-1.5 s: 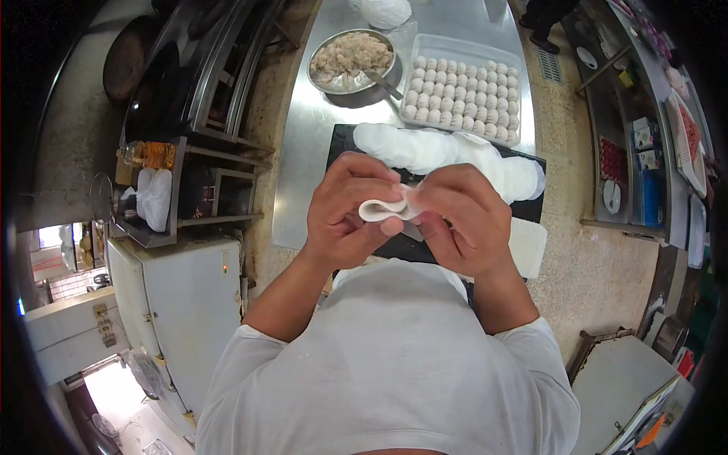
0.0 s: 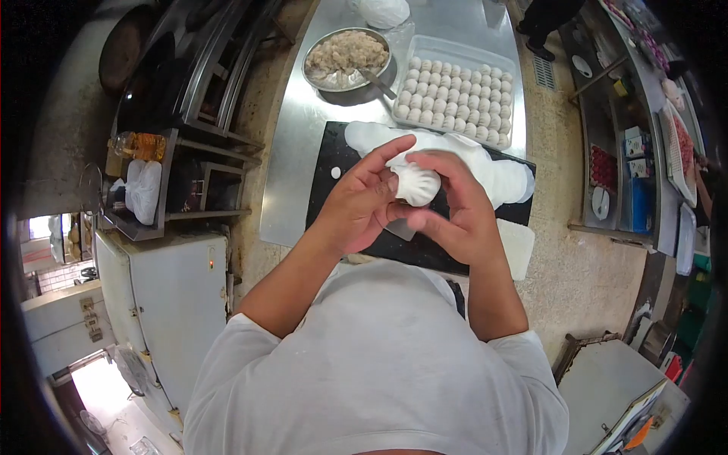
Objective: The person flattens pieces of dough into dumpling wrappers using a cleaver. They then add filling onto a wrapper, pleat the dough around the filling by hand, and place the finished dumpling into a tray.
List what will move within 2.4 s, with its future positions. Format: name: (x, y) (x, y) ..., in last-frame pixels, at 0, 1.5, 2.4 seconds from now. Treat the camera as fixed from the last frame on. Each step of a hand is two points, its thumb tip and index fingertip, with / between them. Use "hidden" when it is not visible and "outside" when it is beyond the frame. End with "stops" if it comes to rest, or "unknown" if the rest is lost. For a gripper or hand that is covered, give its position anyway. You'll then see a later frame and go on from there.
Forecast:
white pleated dumpling: (416, 184) (481, 104) (506, 68)
left hand: (397, 174)/(410, 138) (431, 115)/(437, 102) (396, 131)/(398, 126)
right hand: (409, 208)/(418, 165) (485, 116)/(485, 96) (511, 70)/(508, 60)

